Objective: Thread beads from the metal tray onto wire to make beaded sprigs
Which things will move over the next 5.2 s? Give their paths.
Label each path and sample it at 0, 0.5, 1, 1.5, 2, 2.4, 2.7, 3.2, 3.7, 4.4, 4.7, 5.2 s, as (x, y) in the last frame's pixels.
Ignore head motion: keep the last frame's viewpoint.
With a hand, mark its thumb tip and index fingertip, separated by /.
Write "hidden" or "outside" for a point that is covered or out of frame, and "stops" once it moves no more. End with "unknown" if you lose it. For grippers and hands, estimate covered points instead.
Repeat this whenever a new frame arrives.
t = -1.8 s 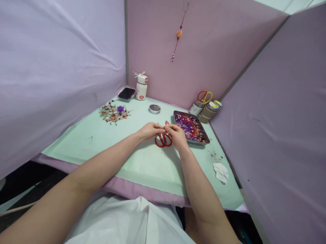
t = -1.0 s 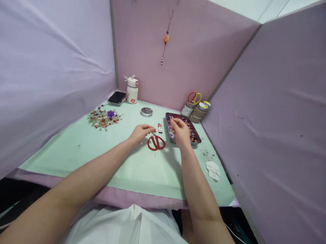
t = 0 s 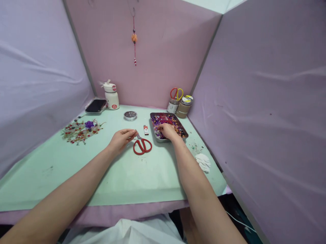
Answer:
left hand: (136, 131)/(136, 132) (138, 131)/(137, 132) (138, 132)/(137, 133) (139, 134)/(139, 135) (139, 136)/(140, 136) (140, 136)/(140, 137) (140, 137)/(140, 139) (140, 137)/(140, 139) (140, 137)/(140, 139) (140, 136)/(140, 138) stops
right hand: (161, 130)/(157, 130) (160, 131)/(159, 132) (162, 130)/(160, 131) (155, 123)/(153, 122) (140, 130)/(141, 128) (140, 130)/(142, 128) (140, 131)/(142, 128) (140, 131)/(142, 129) (139, 132)/(142, 129) (138, 134)/(139, 131) (137, 134)/(138, 132) (150, 123)/(149, 122)

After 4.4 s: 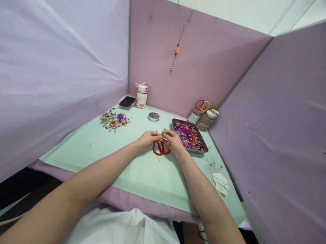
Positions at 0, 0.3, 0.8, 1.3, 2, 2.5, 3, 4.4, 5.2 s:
left hand: (164, 137)/(163, 139) (164, 136)/(163, 138) (165, 135)/(163, 137) (164, 134)/(162, 135) (165, 134)/(162, 136) (165, 134)/(161, 136) (164, 134)/(162, 135) (161, 130)/(159, 131) (162, 131)/(160, 132)
right hand: (163, 134)/(164, 133) (162, 134)/(162, 132) (176, 127)/(174, 126) (183, 136)/(180, 137) (179, 137)/(176, 137) (185, 135)/(181, 135) (184, 137)/(182, 138) (168, 130)/(168, 128) (166, 131)/(166, 129)

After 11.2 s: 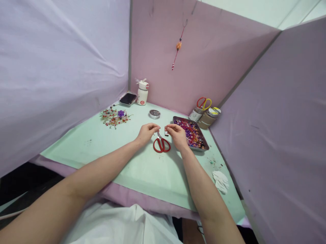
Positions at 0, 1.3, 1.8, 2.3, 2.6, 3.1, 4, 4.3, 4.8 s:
left hand: (161, 127)/(160, 129) (161, 127)/(160, 129) (161, 128)/(160, 130) (163, 129)/(162, 132) (162, 127)/(161, 130) (164, 132)/(163, 132) (165, 132)/(166, 132) (166, 132)/(165, 133) (164, 131)/(162, 133)
right hand: (167, 128)/(167, 126) (167, 128)/(167, 127) (166, 129)/(166, 127) (162, 131)/(162, 129) (163, 130)/(163, 127) (163, 130)/(162, 130) (165, 129)/(164, 130) (164, 129)/(163, 130) (174, 124)/(173, 125)

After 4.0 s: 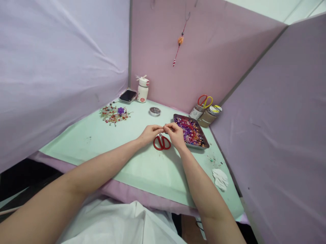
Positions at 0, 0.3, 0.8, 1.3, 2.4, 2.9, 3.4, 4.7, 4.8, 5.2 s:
right hand: (165, 127)/(164, 128) (164, 127)/(164, 127) (175, 122)/(173, 123) (179, 121)/(178, 123) (182, 131)/(177, 129) (181, 130)/(177, 130) (180, 131)/(177, 132) (180, 130)/(177, 130) (180, 130)/(178, 130) (178, 129)/(175, 129)

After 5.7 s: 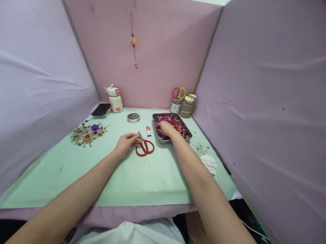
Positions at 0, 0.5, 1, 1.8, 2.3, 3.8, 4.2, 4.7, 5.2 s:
left hand: (141, 135)/(140, 136) (139, 134)/(139, 135) (142, 136)/(143, 139) (141, 137)/(142, 139) (141, 137)/(142, 139) (136, 133)/(137, 132) stops
right hand: (160, 129)/(158, 130) (149, 124)/(148, 124) (142, 130)/(142, 128) (141, 132)/(141, 131) (141, 133)/(140, 132) (139, 130)/(138, 130) (140, 131)/(139, 132) stops

